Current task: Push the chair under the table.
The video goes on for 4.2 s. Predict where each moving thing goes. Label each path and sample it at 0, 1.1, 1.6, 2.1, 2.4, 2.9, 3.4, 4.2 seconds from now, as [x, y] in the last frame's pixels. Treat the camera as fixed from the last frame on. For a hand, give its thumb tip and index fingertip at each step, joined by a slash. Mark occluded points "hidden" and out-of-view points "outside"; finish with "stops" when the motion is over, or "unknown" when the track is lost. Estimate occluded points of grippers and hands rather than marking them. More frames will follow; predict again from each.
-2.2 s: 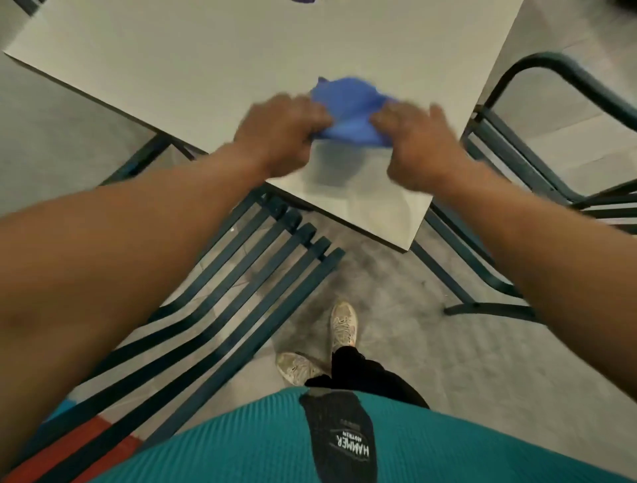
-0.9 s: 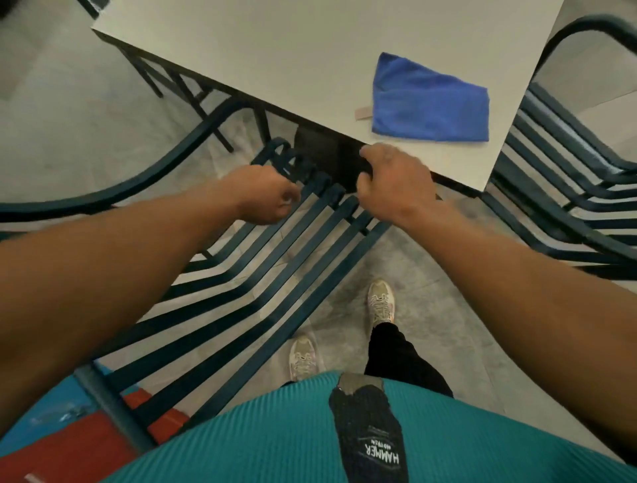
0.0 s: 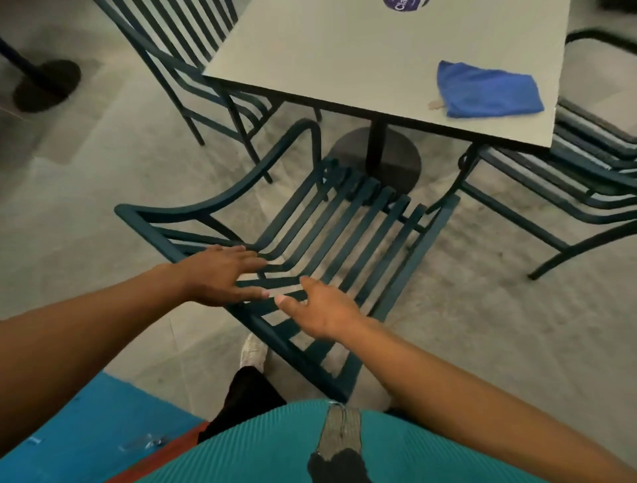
teal slatted armchair: [304, 254] [280, 264] [303, 220] [313, 194] [317, 189] [335, 182] stops
left hand: [268, 292]/[269, 261] [185, 299]/[190, 291] [226, 243]/[226, 235] [242, 206]/[236, 199] [247, 201]/[241, 192] [276, 261]/[302, 221] [356, 347]/[370, 322] outside
right hand: [276, 295]/[302, 276] [259, 334]/[267, 322] [298, 273]/[302, 266] [308, 234]/[311, 227] [312, 229]/[316, 221] [325, 261]/[362, 236] [371, 384]/[402, 392] outside

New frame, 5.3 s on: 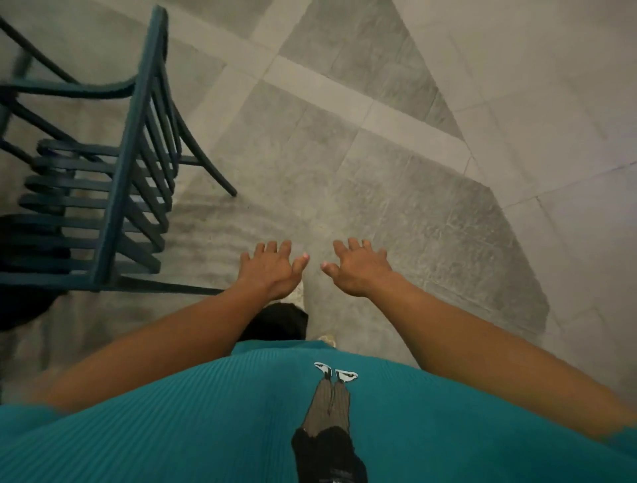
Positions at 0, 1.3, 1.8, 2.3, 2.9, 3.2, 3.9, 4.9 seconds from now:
teal slatted armchair: [110, 189] [120, 198] [146, 198] [90, 205] [48, 210] [44, 210] outside outside
left hand: [305, 255]/[286, 240] [137, 181]/[130, 195] [178, 155]/[172, 180] [104, 150]/[101, 178] [53, 145]/[51, 173] [51, 142]/[36, 171] [148, 69]/[126, 88] outside
right hand: [323, 261]/[337, 238] [159, 104]/[147, 114] [180, 86]/[166, 102] [103, 81]/[99, 97] [55, 82]/[47, 80] [48, 78]/[43, 83] [151, 53]/[136, 45] outside

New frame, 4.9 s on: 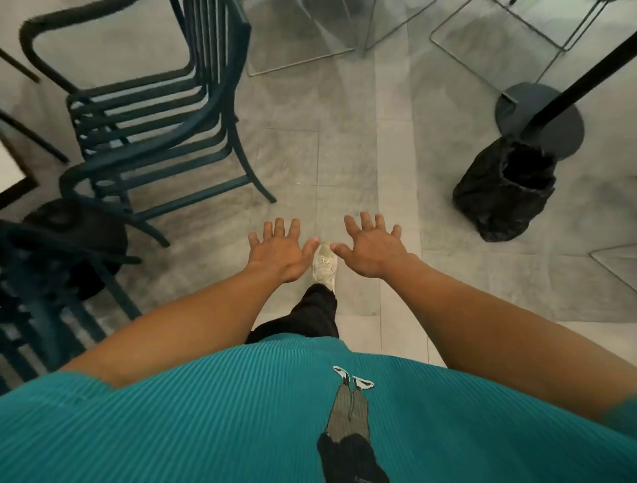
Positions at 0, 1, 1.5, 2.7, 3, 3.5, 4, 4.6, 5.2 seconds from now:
teal slatted armchair: [164, 124] [164, 124] [164, 124] [172, 108] [151, 111] [119, 126] [107, 130] [100, 230] [100, 230]
left hand: [316, 237]/[294, 217] outside/[284, 4] outside outside outside outside outside/[132, 5] outside outside
right hand: [333, 242]/[348, 212] outside outside outside outside outside outside outside outside

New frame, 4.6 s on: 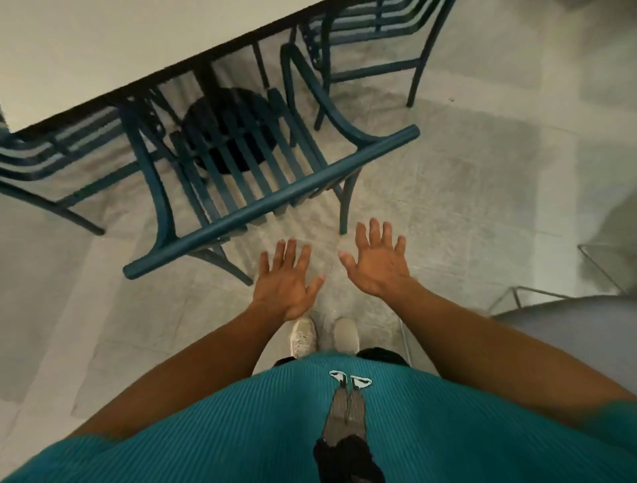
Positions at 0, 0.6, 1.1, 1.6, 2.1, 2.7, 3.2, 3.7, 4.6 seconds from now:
teal slatted armchair: [373, 25] [373, 25] [373, 25] [373, 25] [373, 25] [373, 25] [373, 25] [363, 9] [365, 20]
left hand: [322, 274]/[306, 242] [440, 224]/[426, 194] [538, 152]/[511, 136] [590, 80]/[561, 75] outside outside outside outside outside
right hand: [343, 250]/[362, 221] [453, 230]/[479, 215] [542, 164]/[558, 158] [596, 88]/[607, 89] outside outside outside outside outside

